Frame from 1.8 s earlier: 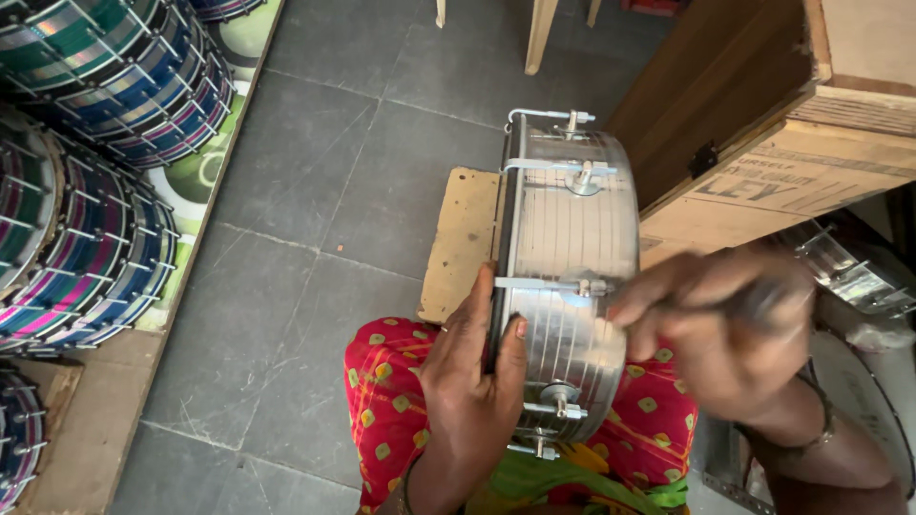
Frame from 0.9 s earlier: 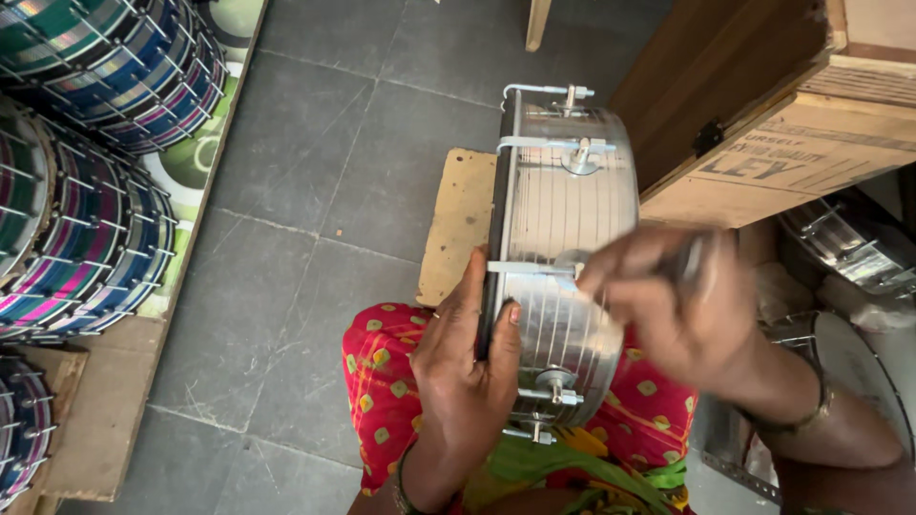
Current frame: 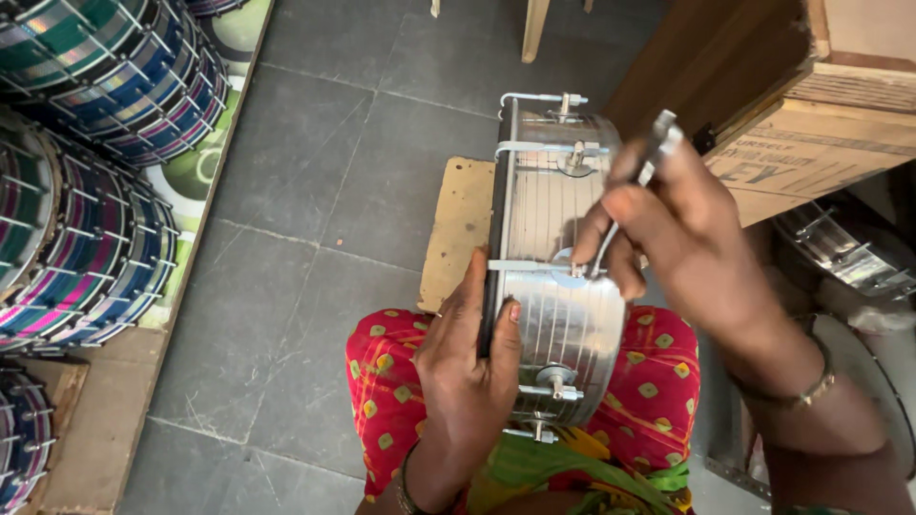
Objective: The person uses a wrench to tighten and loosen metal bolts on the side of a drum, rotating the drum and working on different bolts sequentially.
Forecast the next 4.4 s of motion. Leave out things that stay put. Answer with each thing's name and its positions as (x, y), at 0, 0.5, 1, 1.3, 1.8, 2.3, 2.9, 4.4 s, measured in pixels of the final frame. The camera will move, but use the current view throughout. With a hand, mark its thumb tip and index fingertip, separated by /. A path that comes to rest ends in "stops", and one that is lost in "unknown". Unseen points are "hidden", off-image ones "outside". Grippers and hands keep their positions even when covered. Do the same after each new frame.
silver metal drum: (558, 265) (562, 268) (562, 270) (562, 271) (561, 260) (572, 281) (573, 282) (564, 269)
steel wrench: (631, 195) (630, 292) (642, 201) (657, 299) (672, 223) (667, 190) (689, 266) (644, 198)
left hand: (509, 306)/(473, 253) (513, 310)/(477, 257) (511, 311)/(477, 259) (512, 311)/(476, 259) (508, 304)/(473, 251) (519, 316)/(486, 259) stops
right hand: (627, 187)/(623, 194) (620, 298)/(633, 273) (644, 180)/(636, 185) (642, 304)/(631, 289) (668, 216)/(665, 215) (670, 168)/(656, 179) (665, 272)/(667, 253) (642, 188)/(629, 199)

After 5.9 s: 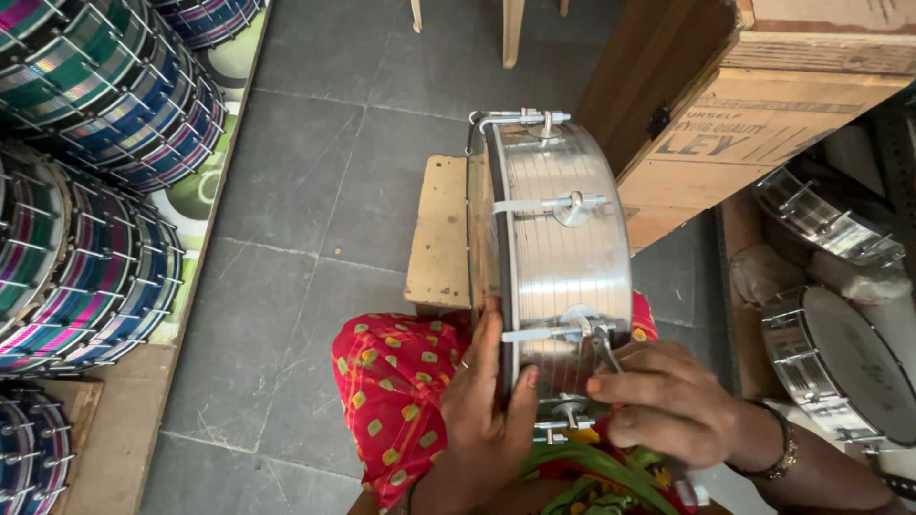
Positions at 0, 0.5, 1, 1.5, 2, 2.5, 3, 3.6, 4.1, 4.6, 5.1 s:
silver metal drum: (552, 275) (546, 257) (554, 271) (566, 301) (550, 328) (537, 257) (542, 225) (539, 219) (522, 210) (514, 214) (527, 239)
steel wrench: (644, 412) (671, 361) (643, 302) (752, 242) (649, 259) (633, 190) (628, 181) (712, 210) (621, 239) (609, 163) (704, 134)
left hand: (526, 371)/(486, 313) (524, 365)/(489, 311) (521, 383)/(489, 331) (513, 435)/(470, 343) (467, 343)/(472, 306) (468, 270)/(464, 192) (512, 242)/(491, 172) (493, 243)/(477, 188) (486, 251)/(470, 190) (478, 252)/(466, 196) (474, 245)/(441, 189)
right hand: (614, 429)/(625, 412) (697, 377)/(637, 349) (640, 321)/(621, 313) (774, 240)/(737, 246) (648, 260)/(628, 269) (627, 196)/(609, 204) (630, 186)/(610, 195) (741, 197)/(724, 198) (621, 240)/(664, 207) (609, 128)/(612, 99) (713, 112)/(710, 84)

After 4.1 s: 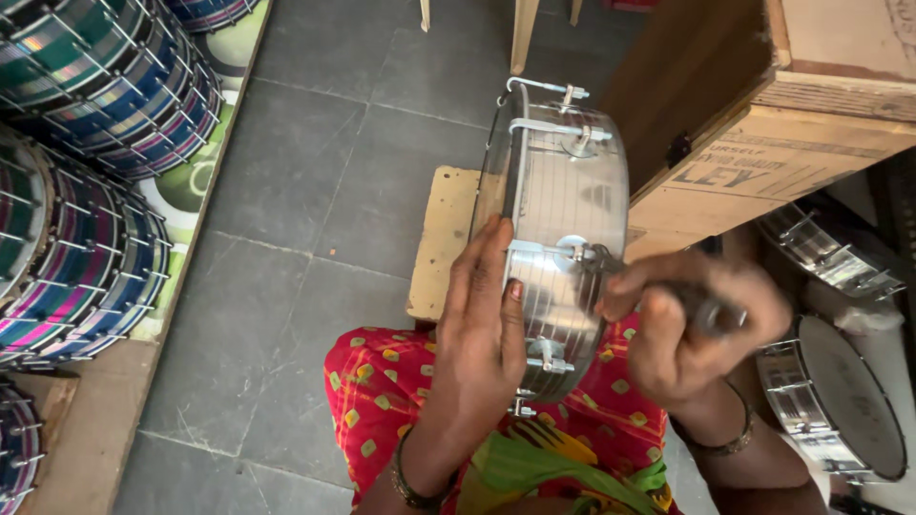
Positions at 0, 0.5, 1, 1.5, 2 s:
silver metal drum: (555, 246) (545, 249) (556, 275) (582, 289) (603, 317)
steel wrench: (666, 289) (649, 201) (754, 178) (845, 13) (835, 51)
left hand: (513, 287)/(500, 221) (502, 286)/(494, 226) (500, 279)/(468, 217) (521, 290)/(497, 229) (554, 306)/(555, 267)
right hand: (665, 289)/(717, 259) (653, 165)/(658, 134) (767, 156)/(764, 126) (842, 18)/(843, 11) (838, 54)/(828, 44)

